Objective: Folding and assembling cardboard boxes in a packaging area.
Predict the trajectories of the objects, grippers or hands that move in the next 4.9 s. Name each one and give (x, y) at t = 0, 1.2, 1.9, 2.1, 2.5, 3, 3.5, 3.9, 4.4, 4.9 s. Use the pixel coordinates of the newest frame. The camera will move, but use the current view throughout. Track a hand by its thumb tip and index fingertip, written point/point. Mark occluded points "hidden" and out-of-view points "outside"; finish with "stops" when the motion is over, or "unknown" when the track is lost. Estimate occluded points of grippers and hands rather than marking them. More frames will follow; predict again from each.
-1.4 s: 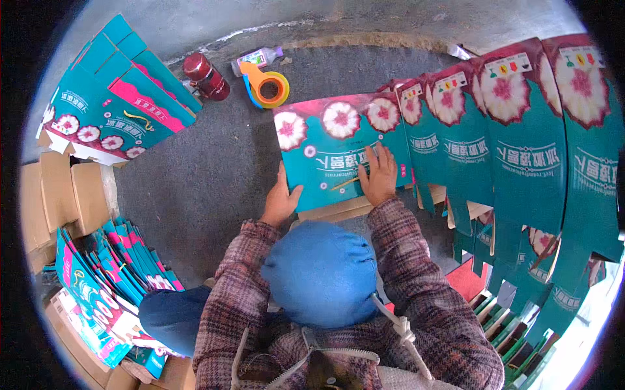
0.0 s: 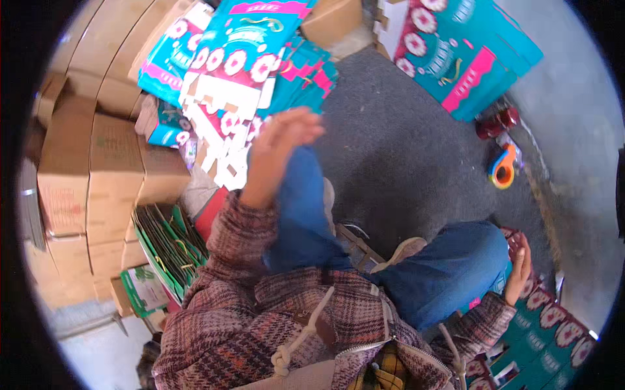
teal and pink cardboard gift box: (239, 51) (213, 62) (394, 166) (379, 174) (392, 170) (403, 167) (427, 185) (431, 180) (424, 180) (431, 184)
left hand: (297, 121)/(307, 109) (235, 95)/(237, 89) (322, 119)/(329, 113) (328, 126)/(337, 116) (342, 109)/(315, 78) (376, 166)/(377, 121) (357, 205)/(387, 182) (362, 221)/(390, 196) (361, 245)/(380, 211) (401, 257)/(416, 234)
right hand: (524, 247)/(522, 233) (490, 229)/(499, 218) (491, 206)/(524, 173) (475, 196)/(480, 167) (429, 167)/(439, 178) (447, 149)/(437, 161) (495, 152)/(519, 136) (501, 120)/(509, 124) (476, 148)/(486, 143) (475, 156)/(484, 143)

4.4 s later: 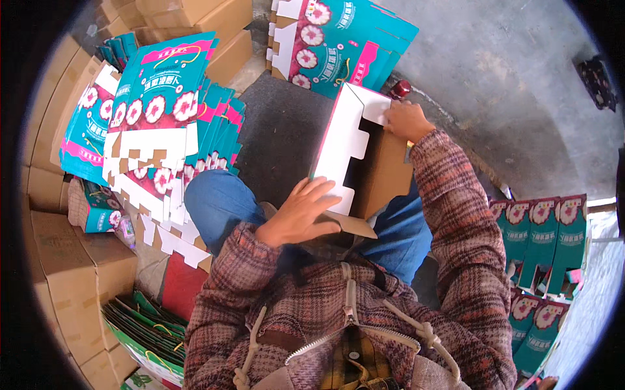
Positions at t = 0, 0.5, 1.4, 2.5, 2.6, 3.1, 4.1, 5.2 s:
teal and pink cardboard gift box: (359, 158) (365, 159) (343, 151) (337, 179) (349, 178) (348, 136) (341, 164) (357, 175)
left hand: (337, 226)/(338, 194) (371, 224)/(373, 198) (321, 189)/(315, 163) (265, 157)/(279, 159) (279, 155)/(290, 155) (263, 149)/(273, 144) (298, 160)/(295, 160) (294, 158)/(291, 154)
right hand: (387, 121)/(393, 114) (389, 126)/(392, 115) (371, 174)/(369, 148) (392, 147)/(383, 145) (411, 143)/(398, 139) (416, 137)/(401, 139) (382, 160)/(384, 161) (395, 168)/(400, 144)

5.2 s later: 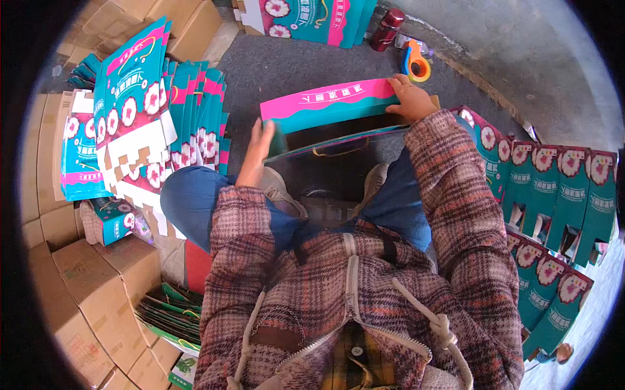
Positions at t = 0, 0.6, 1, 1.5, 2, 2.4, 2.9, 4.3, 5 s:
teal and pink cardboard gift box: (342, 122) (326, 123) (340, 117) (431, 66) (480, 153) (486, 156) (494, 156) (501, 157) (501, 157)
teal and pink cardboard gift box: (132, 100) (132, 100) (132, 100) (132, 100) (132, 100) (132, 100) (132, 100) (115, 136) (112, 137)
left hand: (263, 122)/(264, 117) (275, 137)/(265, 125) (266, 126)/(266, 132) (325, 90)/(313, 72) (464, 188)/(446, 156) (467, 189)/(455, 159) (449, 193)/(456, 171) (144, 127)/(151, 117) (133, 150)/(132, 144)
right hand: (386, 106)/(387, 77) (384, 139)/(383, 114) (368, 104)/(383, 89) (478, 85)/(495, 70) (516, 202)/(512, 194) (495, 179)/(508, 180) (464, 145)/(484, 134) (357, 157)/(350, 140) (374, 158)/(369, 142)

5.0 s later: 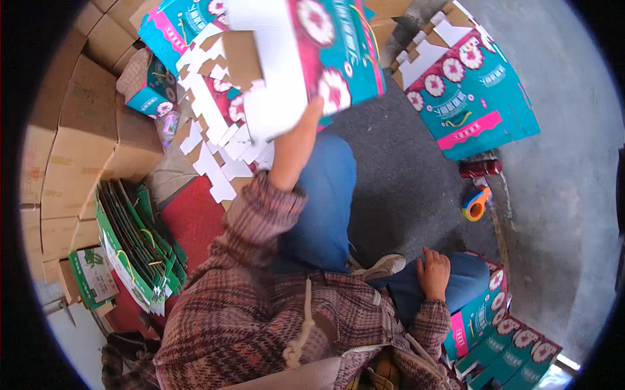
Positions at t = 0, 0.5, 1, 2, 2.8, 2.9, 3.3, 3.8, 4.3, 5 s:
teal and pink cardboard gift box: (308, 58) (417, 173) (423, 197) (425, 193) (445, 213) (446, 215) (444, 207) (440, 203) (438, 202) (432, 191)
left hand: (316, 94)/(312, 84) (381, 121)/(384, 113) (399, 134)/(401, 117) (405, 191)/(423, 160) (386, 237)/(419, 216) (387, 239)/(419, 218) (391, 247)/(414, 219) (403, 245)/(412, 219) (427, 253)/(440, 234) (399, 207)/(406, 182)
right hand: (421, 258)/(427, 246) (462, 257)/(469, 247) (477, 225)/(472, 219) (451, 183)/(448, 178) (479, 201)/(479, 199) (496, 201)/(506, 195) (488, 176)/(495, 172) (474, 183)/(473, 182) (474, 191)/(473, 189) (447, 218)/(466, 194)

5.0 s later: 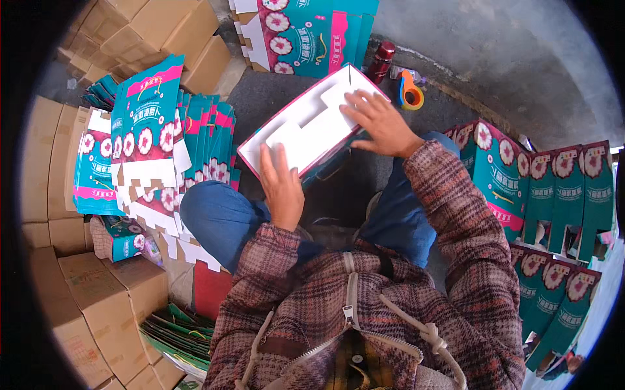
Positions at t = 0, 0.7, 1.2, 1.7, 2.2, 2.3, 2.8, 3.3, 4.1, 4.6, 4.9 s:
teal and pink cardboard gift box: (312, 127) (316, 128) (326, 146) (318, 116) (342, 142) (344, 148) (334, 148) stops
left hand: (298, 165)/(278, 144) (304, 174)/(294, 152) (250, 149)/(269, 146) (246, 143)/(253, 134) (269, 154)/(273, 148) (276, 158)/(274, 151) (296, 164)/(287, 158) (278, 156)/(280, 155) (293, 172)/(284, 155) (289, 168)/(284, 158) (287, 161)/(288, 160)
right hand: (358, 132)/(347, 99) (357, 136)/(352, 113) (396, 88)/(382, 97) (408, 92)/(391, 106) (398, 110)/(392, 113) (398, 105)/(392, 105) (381, 103)/(385, 113) (396, 97)/(394, 98) (388, 131)/(386, 107) (387, 160)/(388, 139) (375, 141)/(389, 120)

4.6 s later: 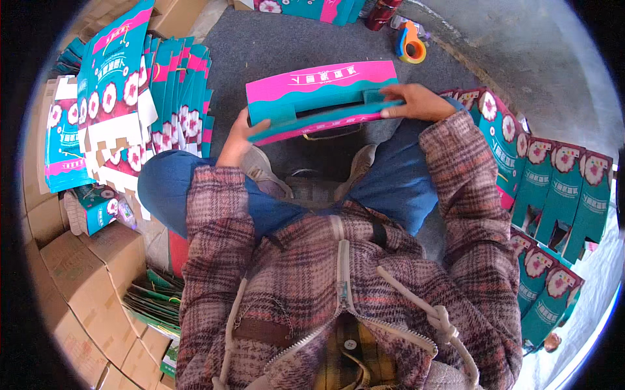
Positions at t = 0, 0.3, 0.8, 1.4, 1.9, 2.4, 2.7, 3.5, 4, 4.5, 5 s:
teal and pink cardboard gift box: (324, 101) (329, 96) (536, 95) (523, 149) (529, 152) (502, 161) (509, 172) stops
teal and pink cardboard gift box: (112, 83) (112, 83) (112, 83) (112, 83) (112, 83) (112, 83) (112, 83) (106, 88) (114, 56) (285, 51) (280, 54)
left hand: (267, 116)/(262, 104) (265, 108)/(266, 107) (346, 70)/(329, 41) (472, 187)/(484, 150) (472, 175)/(483, 147) (191, 150)/(172, 131) (180, 130)/(162, 116) (103, 112)/(115, 105) (102, 123)/(96, 114) (184, 60)/(185, 44) (188, 52)/(177, 35)
right hand: (384, 114)/(385, 91) (370, 91)/(386, 71) (498, 105)/(525, 92) (526, 204)/(519, 196) (516, 206)/(532, 206) (500, 149)/(522, 139) (398, 114)/(403, 92) (412, 114)/(416, 97) (417, 120)/(422, 103) (450, 112)/(458, 92) (352, 40)/(353, 38)

